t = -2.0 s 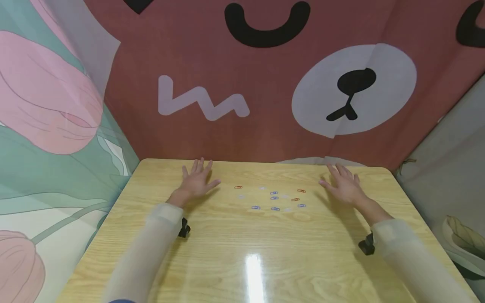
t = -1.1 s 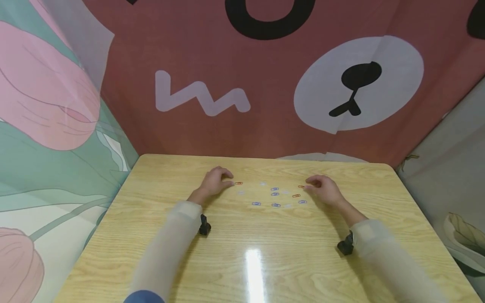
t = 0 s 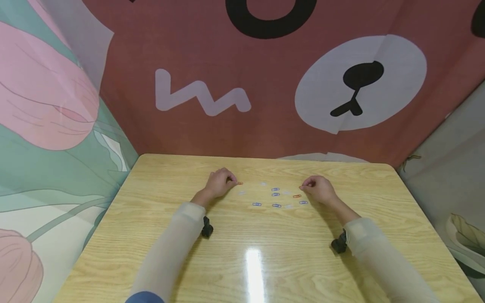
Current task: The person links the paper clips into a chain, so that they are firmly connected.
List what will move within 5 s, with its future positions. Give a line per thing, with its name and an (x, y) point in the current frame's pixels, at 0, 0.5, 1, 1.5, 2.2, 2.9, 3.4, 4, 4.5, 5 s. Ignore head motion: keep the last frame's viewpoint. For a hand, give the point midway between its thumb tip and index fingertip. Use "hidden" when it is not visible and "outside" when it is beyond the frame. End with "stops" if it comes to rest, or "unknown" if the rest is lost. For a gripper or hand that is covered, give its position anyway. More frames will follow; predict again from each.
red paper clip: (239, 183) (236, 176) (235, 174) (239, 168) (253, 164) (264, 165) (267, 165) (269, 166) (269, 167) (266, 165)
red paper clip: (302, 187) (304, 185) (305, 183) (305, 179) (292, 172) (276, 165) stops
left hand: (239, 184) (235, 175) (234, 174) (239, 168) (252, 164) (263, 164) stops
right hand: (305, 187) (307, 186) (309, 183) (310, 178) (297, 171) (281, 164) stops

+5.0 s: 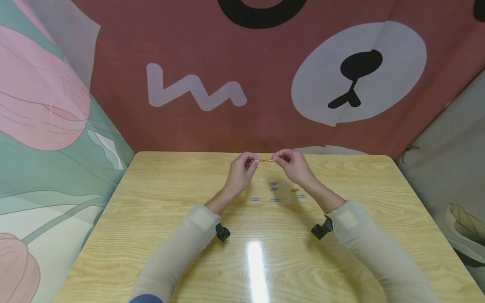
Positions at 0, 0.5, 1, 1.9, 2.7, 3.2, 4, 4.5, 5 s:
red paper clip: (263, 160) (263, 161) (268, 162) (260, 164) (249, 165) stops
red paper clip: (270, 160) (269, 157) (268, 158) (262, 158) (253, 160) stops
left hand: (261, 161) (263, 164) (265, 160) (260, 159) (250, 162) stops
right hand: (275, 159) (274, 157) (273, 157) (275, 159) (307, 180) (311, 193) (306, 197) (307, 197) (306, 188)

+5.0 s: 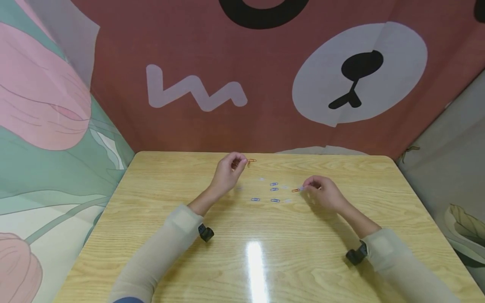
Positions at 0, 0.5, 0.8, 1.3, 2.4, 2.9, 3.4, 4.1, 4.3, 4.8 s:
red paper clip: (249, 164) (251, 164) (255, 164) (260, 165) (264, 166) (263, 167) (262, 165) (267, 170) stops
red paper clip: (252, 160) (255, 160) (258, 160) (264, 160) (267, 161) (266, 162) (264, 160) (268, 163) stops
blue paper clip: (302, 189) (300, 174) (296, 166) (281, 161) (269, 160) stops
left hand: (248, 161) (251, 162) (255, 161) (260, 161) (264, 163) (263, 163) (261, 163) (264, 164) stops
right hand: (307, 188) (305, 174) (301, 168) (286, 161) (274, 159) (275, 159) (277, 158) (275, 158) stops

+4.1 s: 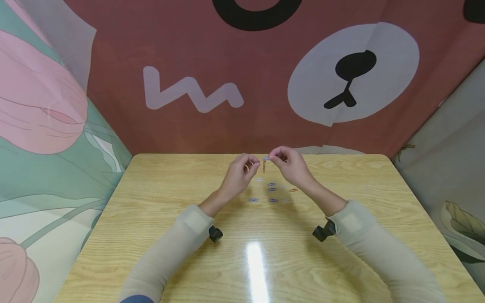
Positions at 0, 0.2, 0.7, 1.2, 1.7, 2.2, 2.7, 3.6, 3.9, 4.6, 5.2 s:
red paper clip: (293, 190) (293, 190) (293, 190) (293, 190) (293, 190) (293, 190) (293, 189) (292, 189) (295, 185) (293, 171) (283, 163)
right hand: (271, 158) (271, 158) (269, 159) (288, 161) (301, 179) (299, 188) (296, 190) (297, 190) (300, 184) (299, 171) (289, 163)

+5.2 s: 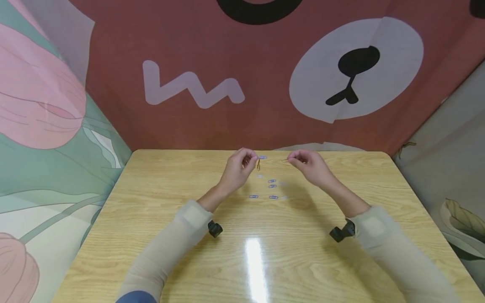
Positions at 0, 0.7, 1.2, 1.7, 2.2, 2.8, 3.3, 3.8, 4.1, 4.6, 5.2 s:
red paper clip: (285, 161) (269, 156) (267, 156) (268, 157) (272, 156) (269, 154) (267, 155) (266, 156) (266, 157) (262, 157) (261, 157)
right hand: (290, 160) (273, 155) (272, 156) (273, 156) (276, 156) (274, 154) (273, 154) (271, 156) (272, 155) (286, 162) (294, 180)

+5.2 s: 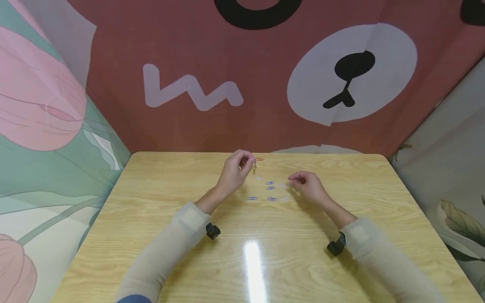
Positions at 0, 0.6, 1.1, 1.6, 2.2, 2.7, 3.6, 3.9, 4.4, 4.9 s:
white paper clip: (282, 187) (282, 187) (282, 186) (282, 187) (281, 186) (283, 177) (281, 162) (276, 159) (267, 158) (264, 159)
right hand: (292, 182) (287, 186) (285, 186) (285, 186) (286, 187) (288, 179) (287, 162) (282, 159) (273, 158) (269, 158)

